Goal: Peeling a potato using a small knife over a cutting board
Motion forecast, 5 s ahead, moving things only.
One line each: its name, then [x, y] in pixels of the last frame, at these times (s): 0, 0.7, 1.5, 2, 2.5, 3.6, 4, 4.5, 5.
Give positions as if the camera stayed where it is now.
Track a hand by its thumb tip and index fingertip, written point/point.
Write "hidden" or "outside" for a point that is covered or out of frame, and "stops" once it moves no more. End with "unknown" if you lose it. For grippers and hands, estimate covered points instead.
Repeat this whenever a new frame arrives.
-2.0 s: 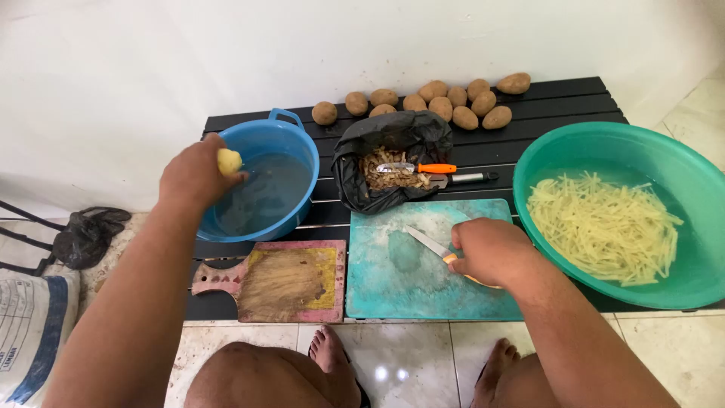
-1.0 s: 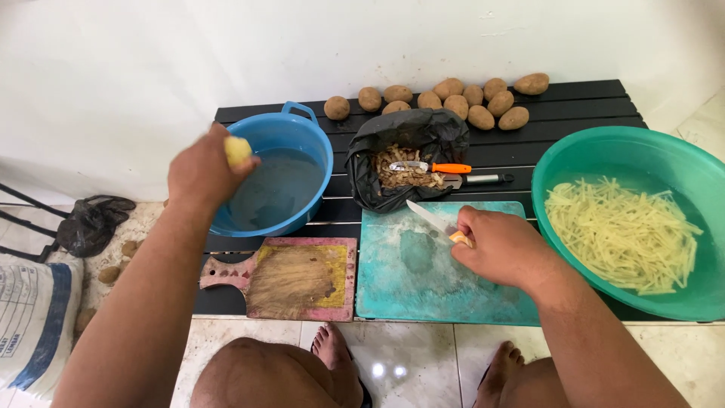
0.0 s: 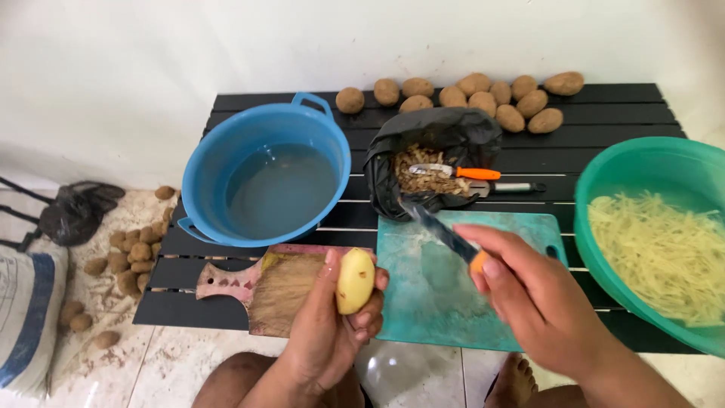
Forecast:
peeled yellow potato: [356, 280] [377, 268] [371, 271] [371, 271] [371, 271] [372, 268] [369, 264] stops
small knife with orange handle: [470, 254] [466, 284] [447, 305] [447, 307] [446, 308] [442, 309] [435, 312] [431, 318] [430, 323]
left hand: [331, 252]/[371, 263] [373, 255]/[385, 261] [354, 257]/[386, 248] [354, 258]/[385, 248] [354, 258]/[385, 248] [360, 259]/[388, 247] [361, 263]/[378, 241] [372, 267]/[371, 241] [387, 276]/[363, 247]
right hand: [487, 264]/[457, 231] [477, 295]/[456, 258] [457, 315]/[434, 280] [456, 317]/[434, 281] [455, 316]/[432, 282] [452, 316]/[426, 284] [444, 318]/[423, 284] [442, 315]/[417, 286] [443, 317]/[415, 291]

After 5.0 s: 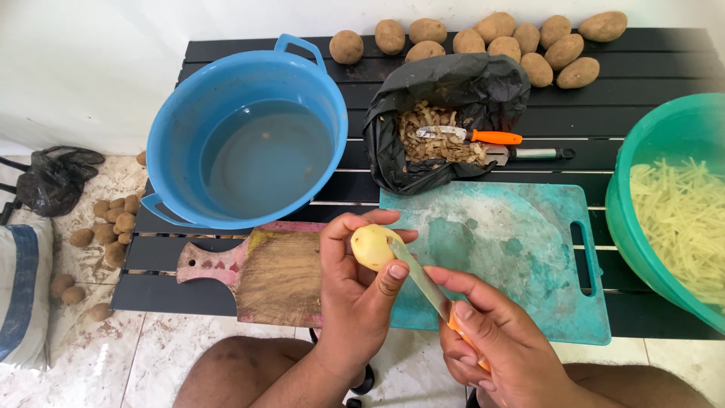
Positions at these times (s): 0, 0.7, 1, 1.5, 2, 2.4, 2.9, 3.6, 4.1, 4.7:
peeled yellow potato: [376, 247] [376, 249] [378, 251] [381, 252] [419, 271] [402, 266] [384, 241] [381, 252] [388, 249] [370, 258]
small knife with orange handle: [446, 311] [448, 308] [447, 310] [458, 297] [478, 268] [518, 215] [480, 144] [457, 293] [460, 296] [451, 309]
left hand: [401, 267]/[369, 228] [405, 269]/[371, 228] [413, 274]/[369, 231] [406, 268]/[374, 233] [441, 296]/[421, 245] [392, 251]/[407, 240] [386, 245]/[384, 207] [363, 245]/[390, 214] [418, 276]/[384, 208] [341, 248]/[377, 221]
right hand: [463, 305]/[427, 273] [465, 301]/[428, 270] [458, 302]/[421, 273] [471, 292]/[436, 269] [440, 276]/[444, 266] [473, 209]/[482, 218] [479, 143]/[474, 165] [462, 303]/[438, 258] [468, 306]/[443, 255] [457, 317]/[424, 270]

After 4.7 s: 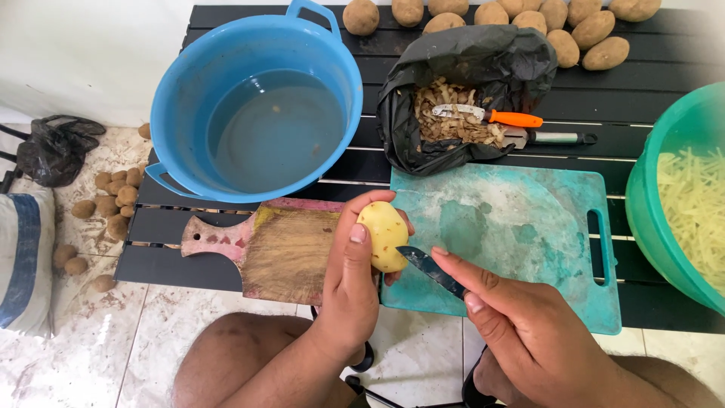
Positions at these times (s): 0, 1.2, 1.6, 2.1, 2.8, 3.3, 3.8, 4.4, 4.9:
peeled yellow potato: [384, 237] [392, 242] [382, 235] [382, 227] [387, 234] [426, 256] [429, 257] [376, 241] [389, 257]
small knife with orange handle: [464, 292] [470, 302] [457, 299] [451, 297] [450, 303] [490, 260] [481, 262] [504, 122] [472, 295]
left hand: [355, 225]/[392, 199] [384, 237]/[409, 209] [364, 237]/[384, 196] [380, 244]/[370, 204] [412, 255]/[368, 226] [441, 286]/[412, 233] [459, 287]/[419, 233] [333, 213]/[386, 215] [367, 240]/[407, 222]
right hand: [470, 301]/[438, 252] [475, 312]/[438, 265] [458, 304]/[427, 256] [453, 301]/[432, 246] [453, 297]/[427, 244] [456, 275]/[457, 253] [451, 267]/[450, 268] [501, 118]/[487, 67] [480, 304]/[448, 254]

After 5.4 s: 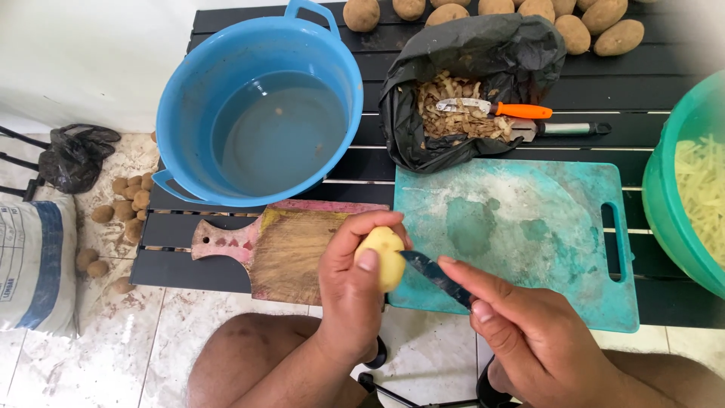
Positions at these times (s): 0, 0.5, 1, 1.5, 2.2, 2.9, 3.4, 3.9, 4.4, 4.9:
peeled yellow potato: [382, 257] [387, 251] [389, 235] [421, 224] [394, 242] [393, 245] [395, 246] [398, 246] stops
small knife with orange handle: [471, 301] [498, 281] [563, 208] [512, 250] [479, 293] [467, 297] stops
left hand: [370, 251]/[401, 220] [435, 261]/[391, 223] [411, 235]/[396, 218] [410, 208]/[441, 204] [385, 217]/[405, 217] [376, 216]/[410, 219] [375, 217]/[413, 221] [376, 216]/[416, 222] [380, 219]/[417, 222] [386, 221]/[421, 225]
right hand: [477, 312]/[447, 261] [504, 290]/[475, 237] [559, 205]/[560, 145] [511, 264]/[502, 206] [482, 302]/[458, 252] [471, 308]/[445, 263] [469, 308]/[445, 265] [466, 312]/[441, 267] [472, 308]/[448, 264] [472, 308]/[446, 264]

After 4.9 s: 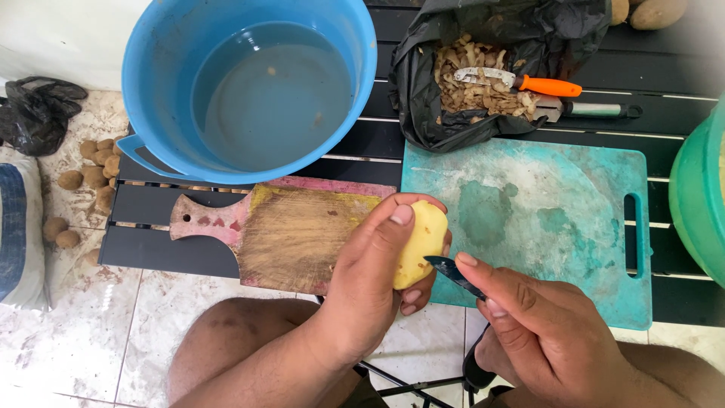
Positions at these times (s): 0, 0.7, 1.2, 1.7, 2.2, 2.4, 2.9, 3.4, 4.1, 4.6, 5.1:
peeled yellow potato: [419, 244] [416, 241] [410, 234] [407, 234] [407, 234] [419, 239] [400, 228] [399, 231] [405, 233] [403, 232] [405, 225]
small knife with orange handle: [487, 299] [478, 299] [471, 300] [473, 302] [471, 301] [459, 313] [476, 298] [474, 298] [482, 300] [470, 311] [473, 314]
left hand: [403, 210]/[441, 215] [397, 207]/[438, 212] [384, 203]/[427, 203] [378, 203]/[422, 199] [379, 207]/[420, 198] [388, 219]/[430, 204] [366, 209]/[403, 190] [374, 211]/[407, 190] [399, 214]/[416, 195] [385, 227]/[404, 193] [418, 240]/[394, 193]
right hand: [492, 308]/[465, 259] [484, 309]/[460, 254] [479, 312]/[458, 257] [479, 314]/[460, 258] [478, 315]/[458, 256] [467, 326]/[443, 271] [484, 310]/[460, 250] [480, 310]/[458, 253] [487, 310]/[453, 256] [480, 313]/[450, 255] [479, 308]/[448, 248]

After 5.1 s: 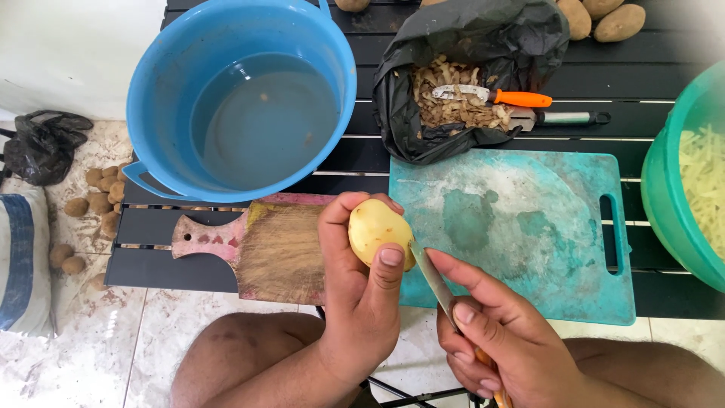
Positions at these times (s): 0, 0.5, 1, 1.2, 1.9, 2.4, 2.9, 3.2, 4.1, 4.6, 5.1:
peeled yellow potato: [379, 233] [402, 243] [437, 260] [434, 257] [418, 253] [408, 238] [390, 223] [393, 221] [366, 236] [378, 239] [379, 242]
small knife with orange handle: [455, 316] [494, 287] [498, 276] [494, 270] [490, 254] [547, 162] [465, 227] [461, 221] [476, 213] [452, 310] [451, 314]
left hand: [389, 246]/[370, 206] [419, 254]/[387, 220] [454, 277]/[428, 226] [433, 263]/[430, 223] [420, 257]/[425, 222] [393, 234]/[403, 201] [375, 220]/[385, 184] [382, 227]/[387, 183] [339, 220]/[380, 209] [359, 239]/[382, 191] [362, 243]/[386, 196]
right hand: [459, 311]/[430, 255] [473, 289]/[461, 275] [454, 274]/[463, 274] [457, 267]/[459, 266] [448, 257]/[454, 254] [501, 144]/[510, 177] [420, 250]/[428, 235] [418, 227]/[461, 236] [487, 229]/[467, 156] [458, 317]/[429, 250] [455, 325]/[427, 256]

